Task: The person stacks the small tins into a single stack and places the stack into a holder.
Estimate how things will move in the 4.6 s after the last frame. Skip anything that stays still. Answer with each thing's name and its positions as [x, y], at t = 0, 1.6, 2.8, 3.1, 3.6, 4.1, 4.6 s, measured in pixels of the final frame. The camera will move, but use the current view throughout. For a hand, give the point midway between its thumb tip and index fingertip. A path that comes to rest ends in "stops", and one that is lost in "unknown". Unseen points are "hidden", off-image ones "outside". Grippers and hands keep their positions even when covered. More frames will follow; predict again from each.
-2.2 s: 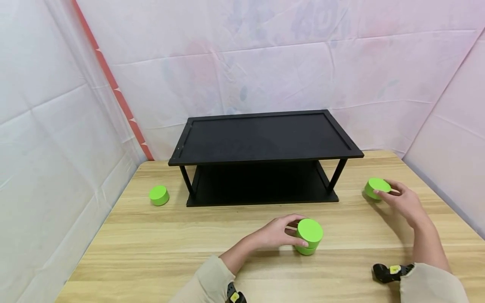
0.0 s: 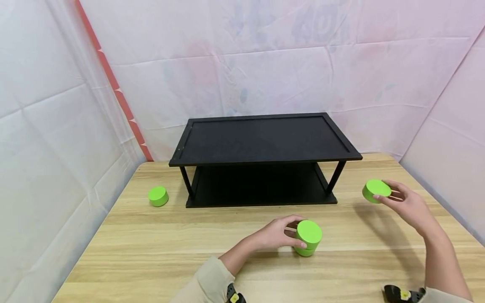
small round green tin: [377, 191] [364, 191] [347, 196] [345, 198] [342, 201] [339, 204] [336, 207]
right hand: [388, 190] [377, 190] [358, 196] [357, 198] [352, 201] [349, 204] [346, 207]

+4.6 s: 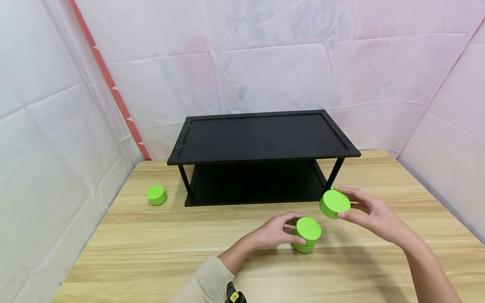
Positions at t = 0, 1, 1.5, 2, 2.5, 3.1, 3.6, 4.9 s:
small round green tin: [335, 205] [325, 211] [320, 216] [314, 220] [311, 223] stops
right hand: [345, 204] [334, 211] [329, 215] [323, 219] [320, 222] stops

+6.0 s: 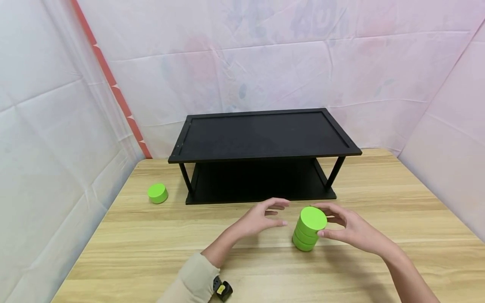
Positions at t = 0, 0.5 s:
left hand: [294, 215] [271, 201]

